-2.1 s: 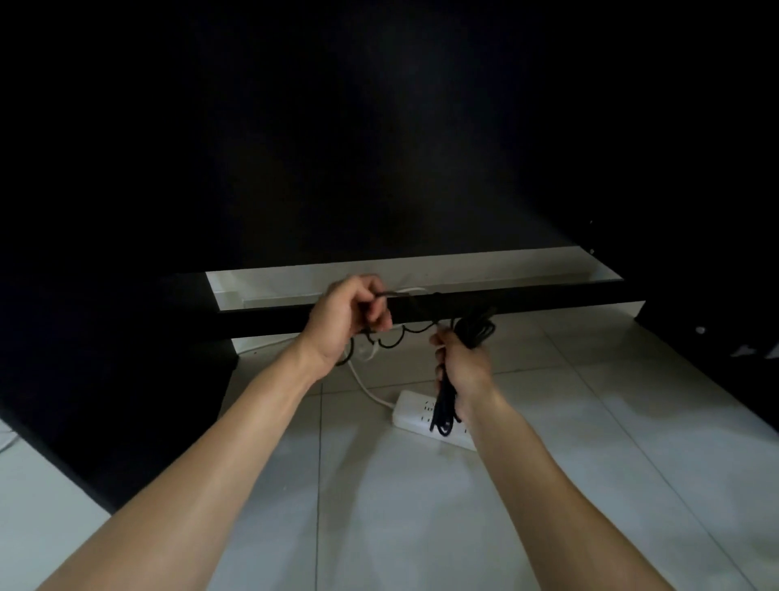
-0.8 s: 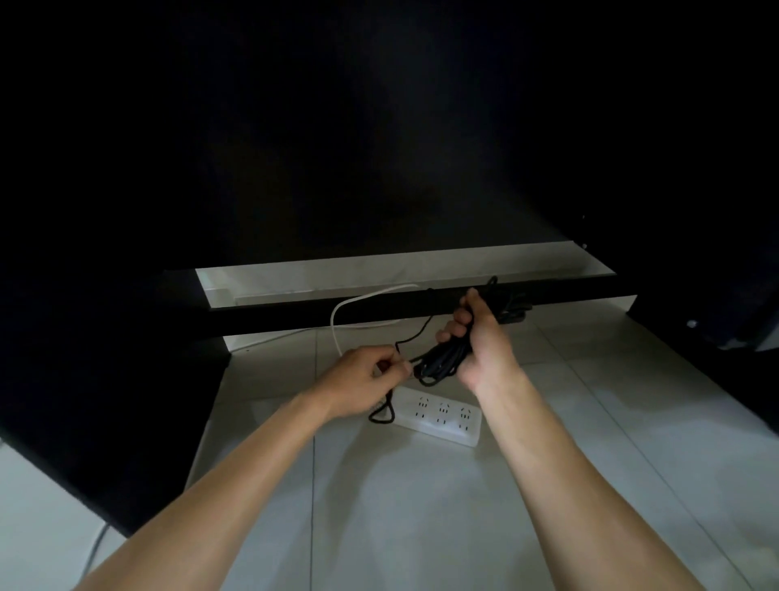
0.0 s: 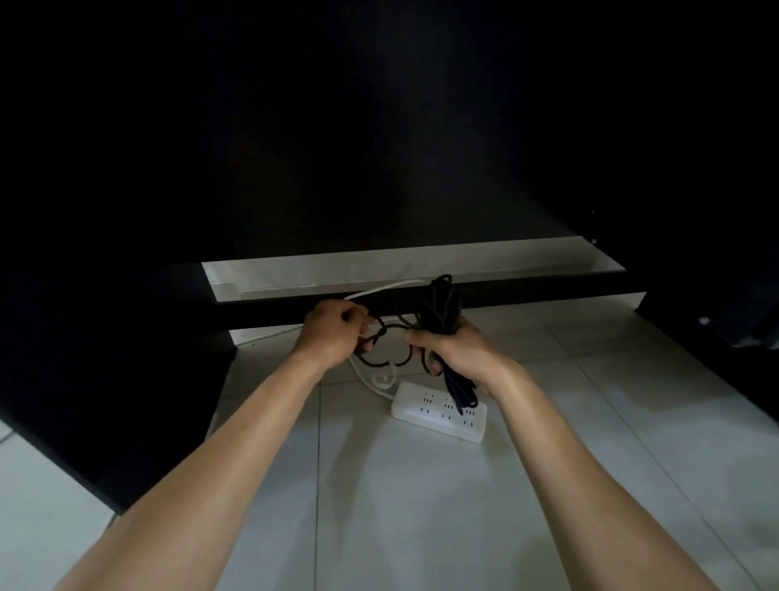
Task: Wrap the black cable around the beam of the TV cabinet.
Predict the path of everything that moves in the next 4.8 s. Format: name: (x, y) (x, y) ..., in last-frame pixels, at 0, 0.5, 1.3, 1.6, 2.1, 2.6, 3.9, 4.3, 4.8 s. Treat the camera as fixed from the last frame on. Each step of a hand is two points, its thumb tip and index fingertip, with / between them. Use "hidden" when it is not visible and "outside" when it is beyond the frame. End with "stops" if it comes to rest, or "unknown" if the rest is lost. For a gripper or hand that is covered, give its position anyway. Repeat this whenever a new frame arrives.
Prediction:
coiled black cable: (446, 338) (452, 339) (432, 357) (466, 349) (438, 335) (419, 337) (420, 325) (377, 342) (382, 330)
white cable tie: (385, 377) (375, 370) (357, 358) hidden hidden hidden hidden hidden hidden
left hand: (358, 305)/(372, 316) (419, 345)/(428, 332) (361, 277)/(386, 276) (370, 306)/(390, 304) (413, 312)/(420, 323) (405, 305)/(401, 320) (428, 286)/(435, 285) (401, 316)/(415, 313) (414, 302)/(413, 309)
right hand: (404, 332)/(416, 346) (423, 309)/(429, 316) (394, 333)/(405, 348) (455, 303)/(455, 313) (427, 295)/(415, 300) (403, 309)/(400, 302) (406, 282)/(404, 290) (354, 312)/(388, 299) (412, 292)/(390, 312)

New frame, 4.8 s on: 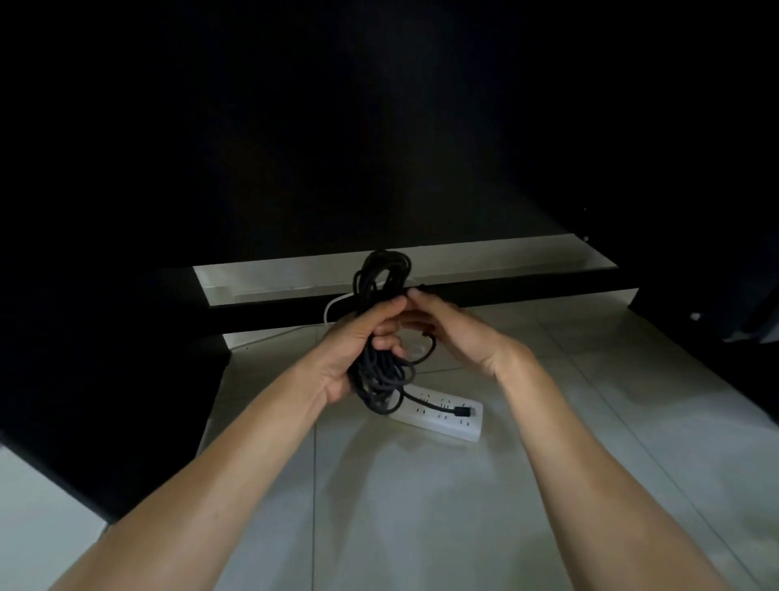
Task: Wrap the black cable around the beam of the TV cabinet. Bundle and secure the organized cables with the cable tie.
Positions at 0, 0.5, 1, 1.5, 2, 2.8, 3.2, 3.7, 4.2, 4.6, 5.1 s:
coiled black cable: (375, 331) (312, 303) (311, 320) (331, 315) (297, 315) (255, 319) (277, 319) (290, 326) (299, 330) (295, 316) (299, 318)
white cable tie: hidden hidden hidden (417, 337) (388, 357) (370, 327) (348, 350) (361, 340) (343, 347) (360, 340) (360, 334)
left hand: (407, 302)/(406, 310) (323, 272)/(324, 278) (322, 295)/(322, 307) (350, 286)/(345, 299) (314, 282)/(311, 311) (272, 287)/(289, 310) (293, 291)/(307, 308) (307, 297)/(314, 310) (317, 307)/(322, 316) (310, 290)/(325, 305) (320, 292)/(328, 296)
right hand: (405, 293)/(383, 313) (395, 342)/(393, 349) (392, 356)/(380, 357) (441, 338)/(417, 317) (403, 351)/(386, 349) (378, 318)/(368, 312) (365, 343)/(363, 352) (366, 333)/(356, 326) (350, 340)/(346, 349) (357, 350)/(364, 371) (361, 322)/(353, 339)

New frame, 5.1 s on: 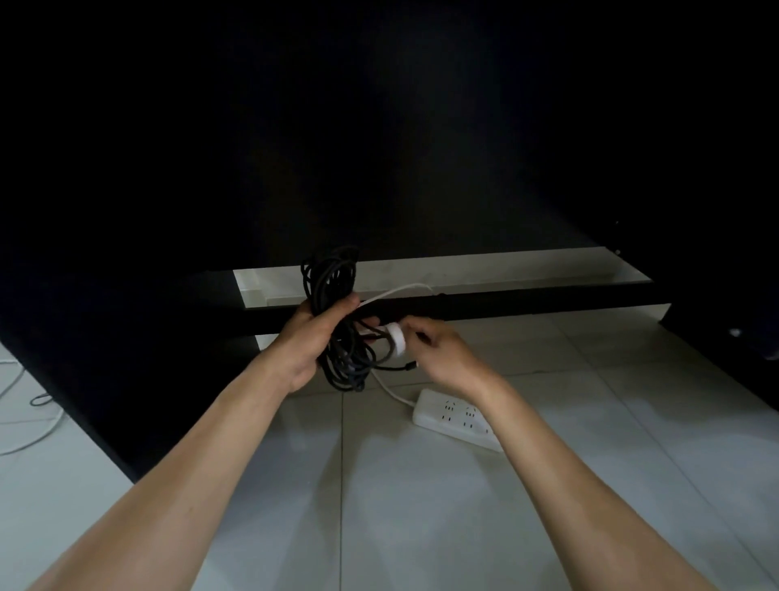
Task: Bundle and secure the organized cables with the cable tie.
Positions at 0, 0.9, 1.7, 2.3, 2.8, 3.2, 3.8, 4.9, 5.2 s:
coiled black cable: (338, 320) (359, 322) (391, 329) (399, 344) (397, 345) (391, 342) (405, 345) (440, 328) (440, 315)
white cable tie: (396, 338) (387, 315) (425, 298) (431, 303) (388, 317) (381, 324) (397, 326) (446, 307) (442, 301)
left hand: (360, 297)/(366, 300) (378, 300)/(388, 304) (412, 308)/(421, 312) (413, 320)/(423, 329) (407, 313)/(420, 328) (404, 329)/(411, 335) (409, 321)/(420, 327) (443, 303)/(441, 296) (430, 292)/(429, 300)
right hand: (397, 327)/(389, 343) (407, 324)/(391, 326) (419, 308)/(414, 314) (432, 298)/(414, 316) (410, 322)/(411, 314) (381, 353)/(393, 322) (399, 353)/(401, 330) (428, 328)/(427, 312) (439, 315)/(432, 300)

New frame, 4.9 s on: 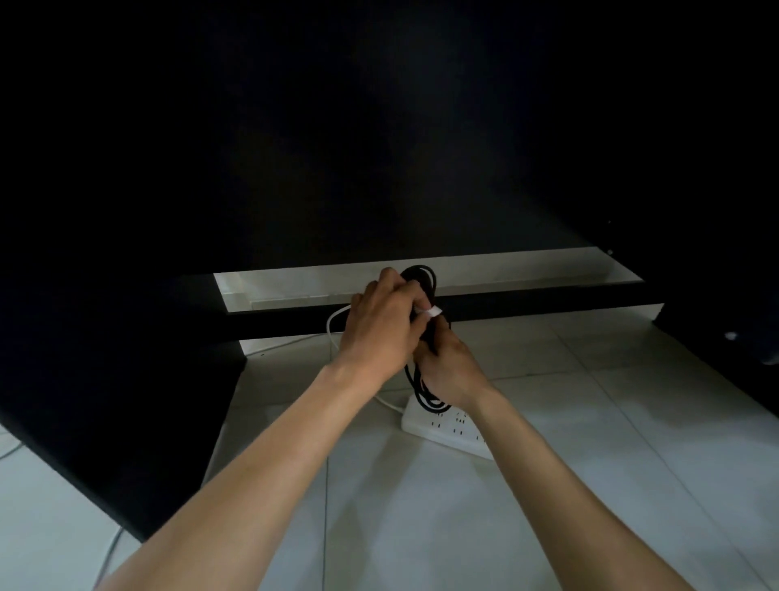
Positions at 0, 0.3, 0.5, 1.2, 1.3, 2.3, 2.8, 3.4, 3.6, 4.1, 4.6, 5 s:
coiled black cable: (426, 334) (426, 320) (429, 307) (415, 291) (410, 283) (391, 307) (404, 327) (417, 332) (417, 333) (406, 339) (401, 331) (405, 337)
white cable tie: (432, 312) (428, 305) (427, 294) (415, 282) (410, 274) (397, 289) (408, 308) (429, 312) (422, 312) (400, 334) (397, 328) (402, 333)
left hand: (429, 308)/(426, 300) (414, 296)/(414, 304) (410, 289)/(411, 299) (396, 284)/(410, 283) (391, 277)/(403, 275) (392, 285)/(409, 296) (408, 308)/(418, 313) (420, 313)/(428, 325) (423, 312)/(432, 323) (404, 319)/(433, 325) (400, 314)/(425, 323) (401, 319)/(433, 327)
right hand: (414, 334)/(413, 317) (425, 321)/(418, 305) (425, 306)/(412, 298) (407, 301)/(394, 281) (403, 293)/(390, 267) (401, 307)/(409, 272) (417, 304)/(415, 318) (443, 307)/(431, 311) (432, 309)/(428, 315) (413, 329)/(408, 324) (417, 342)/(407, 321) (422, 351)/(412, 325)

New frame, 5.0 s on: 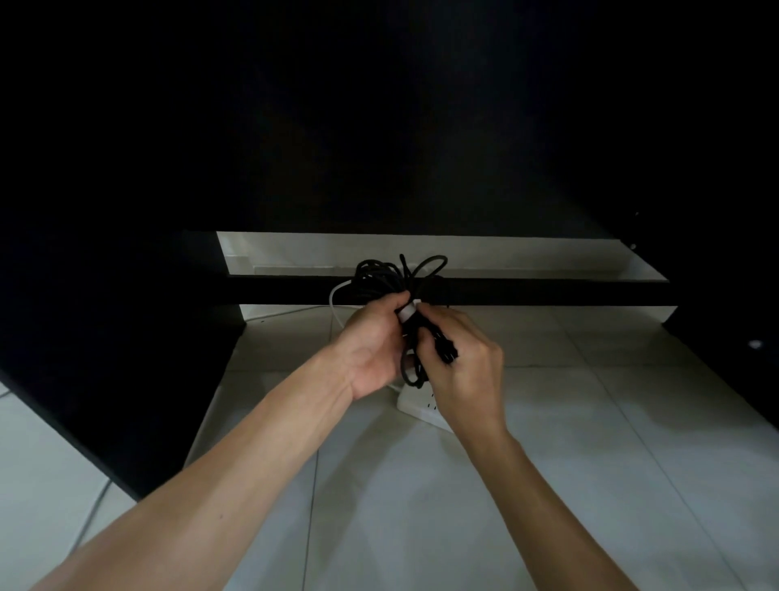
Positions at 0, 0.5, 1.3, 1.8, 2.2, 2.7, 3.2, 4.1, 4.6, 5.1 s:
coiled black cable: (411, 314) (408, 324) (395, 346) (427, 346) (422, 328) (420, 310) (434, 302) (462, 286) (446, 291) (406, 283)
white cable tie: (409, 311) (403, 320) (392, 341) (425, 333) (421, 322) (417, 303) (431, 287) (441, 299) (446, 305) (443, 307)
left hand: (410, 295)/(441, 308) (408, 304)/(435, 315) (398, 323)/(418, 340) (417, 335)/(433, 335) (419, 323)/(429, 320) (409, 306)/(416, 305) (420, 285)/(429, 285) (463, 296)/(464, 302) (435, 271)/(424, 257) (400, 271)/(407, 268)
right hand: (428, 331)/(421, 303) (419, 341)/(410, 315) (412, 360)/(397, 337) (449, 333)/(434, 334) (415, 316)/(421, 330) (412, 304)/(412, 313) (433, 286)/(431, 293) (492, 283)/(487, 284) (458, 272)/(453, 277) (391, 289)/(393, 271)

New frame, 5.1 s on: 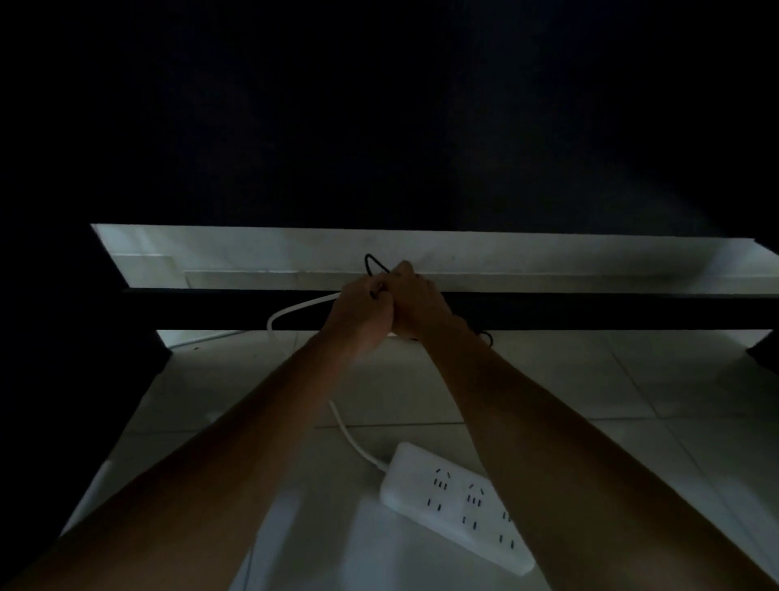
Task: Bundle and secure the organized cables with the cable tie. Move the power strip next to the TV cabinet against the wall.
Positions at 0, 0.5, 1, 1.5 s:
coiled black cable: (396, 299) (413, 320) (434, 337) (434, 337)
white power strip: (460, 507) (460, 507) (457, 507) (307, 568)
left hand: (384, 287)/(395, 279) (332, 327)/(336, 308) (366, 485)/(378, 460) outside/(280, 540)
right hand: (373, 309)/(377, 280) (377, 297)/(368, 283) (499, 534)/(487, 480) outside

